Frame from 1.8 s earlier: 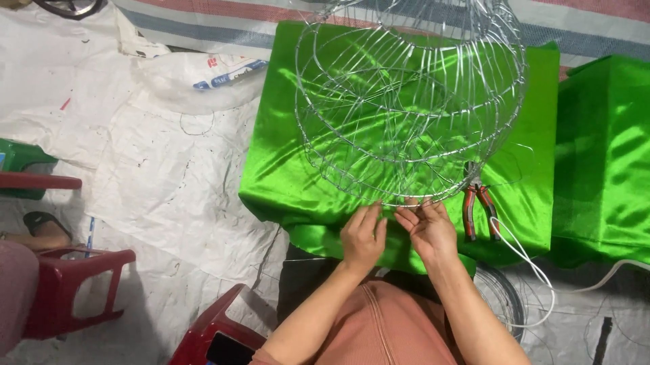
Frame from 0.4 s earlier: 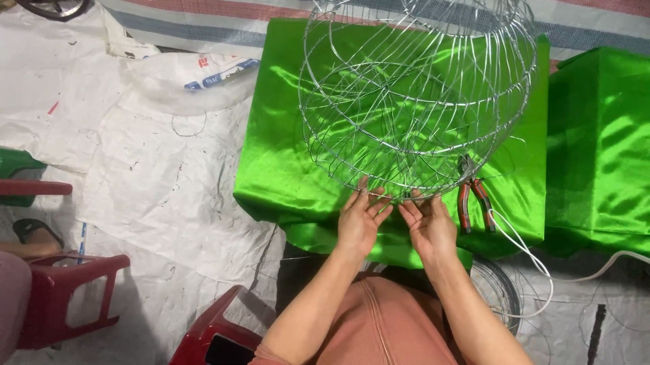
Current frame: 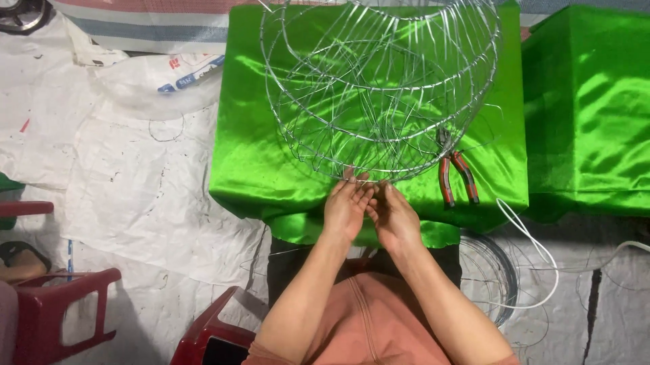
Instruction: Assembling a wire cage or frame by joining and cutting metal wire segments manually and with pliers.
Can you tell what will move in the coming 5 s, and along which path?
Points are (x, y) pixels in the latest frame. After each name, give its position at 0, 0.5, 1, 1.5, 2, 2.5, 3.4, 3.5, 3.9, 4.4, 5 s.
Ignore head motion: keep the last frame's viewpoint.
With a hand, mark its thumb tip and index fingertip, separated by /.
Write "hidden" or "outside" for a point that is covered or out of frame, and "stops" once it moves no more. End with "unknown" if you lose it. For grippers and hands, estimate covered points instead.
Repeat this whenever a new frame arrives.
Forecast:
silver wire cage frame: (380, 63) (374, 77) (374, 83) (370, 82) (371, 91) (378, 91) (387, 86) stops
left hand: (353, 177)/(355, 174) (355, 178)/(361, 170) (358, 183)/(354, 183) (358, 183)/(354, 184) (360, 179)/(355, 185) (341, 190)/(339, 182) (356, 180)/(352, 183) (360, 180)/(357, 184) (350, 186)/(350, 185) (345, 178)/(352, 180) (352, 189)/(354, 180)
right hand: (387, 185)/(381, 183) (382, 185)/(383, 182) (383, 186)/(385, 185) (370, 178)/(394, 175) (370, 178)/(388, 180) (380, 194)/(380, 193) (372, 175)/(373, 178) (375, 175)/(376, 177) (378, 181)/(381, 183) (385, 181)/(387, 182) (378, 184)/(381, 185)

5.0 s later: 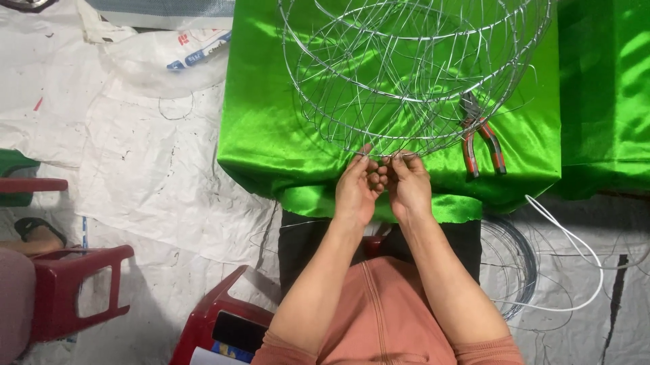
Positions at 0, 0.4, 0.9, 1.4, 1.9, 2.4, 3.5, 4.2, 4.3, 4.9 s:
left hand: (368, 158)/(370, 149) (373, 155)/(379, 158) (356, 171)/(346, 160) (370, 158)/(367, 150) (402, 123)/(384, 102) (403, 133)/(383, 111) (371, 132)/(375, 122) (406, 135)/(380, 125) (404, 130)/(377, 128) (404, 128)/(383, 128)
right hand: (395, 155)/(398, 156) (392, 155)/(396, 156) (395, 158)/(398, 158) (395, 158)/(397, 159) (396, 161)/(397, 163) (419, 161)/(419, 161) (429, 124)/(422, 127) (441, 163)/(439, 152) (413, 164)/(423, 133) (404, 159)/(409, 130)

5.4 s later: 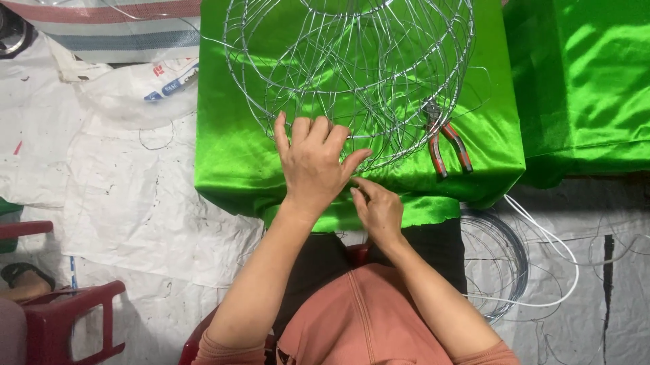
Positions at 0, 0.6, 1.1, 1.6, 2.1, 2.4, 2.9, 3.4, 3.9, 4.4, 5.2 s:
silver wire cage frame: (348, 57) (348, 59) (358, 55) (361, 53) (362, 58) (363, 56) (364, 57) (362, 52) (363, 59) (358, 56) (358, 54)
left hand: (372, 150)/(344, 137) (356, 146)/(344, 134) (371, 130)/(364, 123) (358, 147)/(361, 127) (346, 187)/(334, 176) (344, 167)/(344, 166) (346, 165)/(350, 165) (356, 166)/(346, 161) (355, 174)/(345, 163) (337, 176)/(336, 174) (338, 181)/(342, 176)
right hand: (353, 190)/(352, 181) (353, 179)/(359, 192) (366, 177)/(375, 189) (379, 168)/(376, 163) (361, 181)/(368, 168) (359, 171)/(363, 164) (373, 173)/(366, 163) (379, 167)/(376, 174) (373, 176)/(372, 179) (371, 172)/(367, 172) (368, 173)/(372, 178)

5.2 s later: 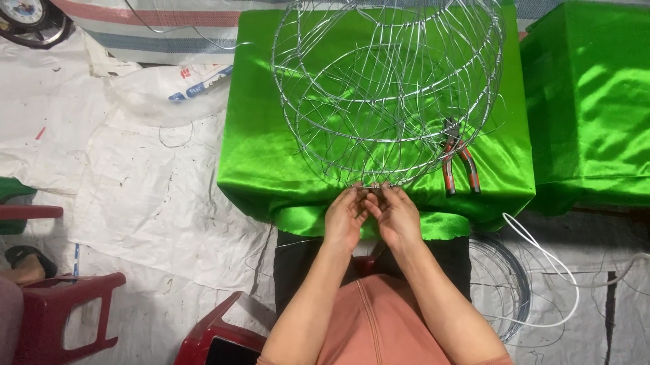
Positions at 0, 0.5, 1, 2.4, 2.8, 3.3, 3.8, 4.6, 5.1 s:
left hand: (355, 190)/(359, 186) (344, 191)/(347, 180) (349, 130)/(344, 124) (356, 118)/(348, 107) (348, 115)/(346, 117) (341, 124)/(340, 91) (359, 138)/(355, 113) (277, 114)/(287, 105) (321, 181)/(314, 164)
right hand: (384, 185)/(387, 190) (395, 203)/(395, 194) (395, 138)/(406, 131) (401, 114)/(425, 80) (405, 112)/(424, 79) (402, 126)/(414, 101) (404, 127)/(410, 118) (408, 118)/(416, 117) (419, 193)/(427, 183)

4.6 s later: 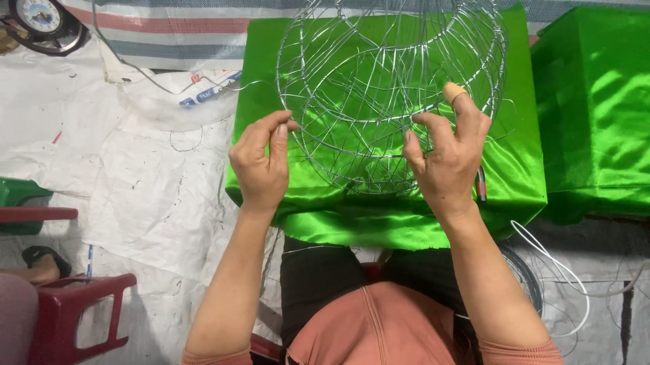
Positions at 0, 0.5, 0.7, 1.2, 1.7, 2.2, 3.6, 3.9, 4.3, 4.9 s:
silver wire cage frame: (391, 79) (405, 78) (401, 79) (398, 81) (392, 84) (388, 76) (338, 36) (361, 63) (380, 65) (390, 59)
left hand: (282, 123)/(292, 114) (327, 187)/(320, 170) (334, 196)/(331, 184) (336, 194)/(333, 180) (329, 194)/(322, 180) (280, 83)/(277, 43) outside outside outside (317, 46)/(310, 6)
right hand: (413, 127)/(421, 125) (424, 201)/(432, 191) (374, 221)/(373, 209) (360, 185)/(357, 188) (362, 187)/(361, 192) (459, 182)/(474, 165) (440, 157)/(455, 138) (507, 93)/(498, 77) (517, 35)/(507, 25) (532, 64)/(553, 40)

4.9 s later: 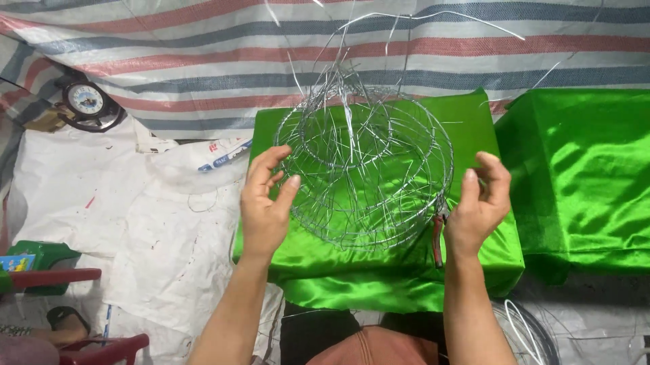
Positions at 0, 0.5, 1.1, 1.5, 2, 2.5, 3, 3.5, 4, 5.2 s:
left hand: (294, 176)/(288, 149) (330, 173)/(320, 159) (380, 199)/(344, 162) (367, 192)/(347, 166) (369, 188)/(351, 158) (358, 174)/(348, 163) (366, 193)/(339, 179) (367, 192)/(312, 158) (368, 192)/(308, 144) (369, 189)/(318, 144)
right hand: (471, 171)/(483, 155) (375, 176)/(377, 169) (367, 178)/(372, 153) (362, 176)/(367, 149) (372, 186)/(381, 164) (378, 181)/(386, 164) (366, 190)/(373, 150) (364, 187)/(373, 148) (362, 187)/(348, 157) (373, 171)/(366, 164)

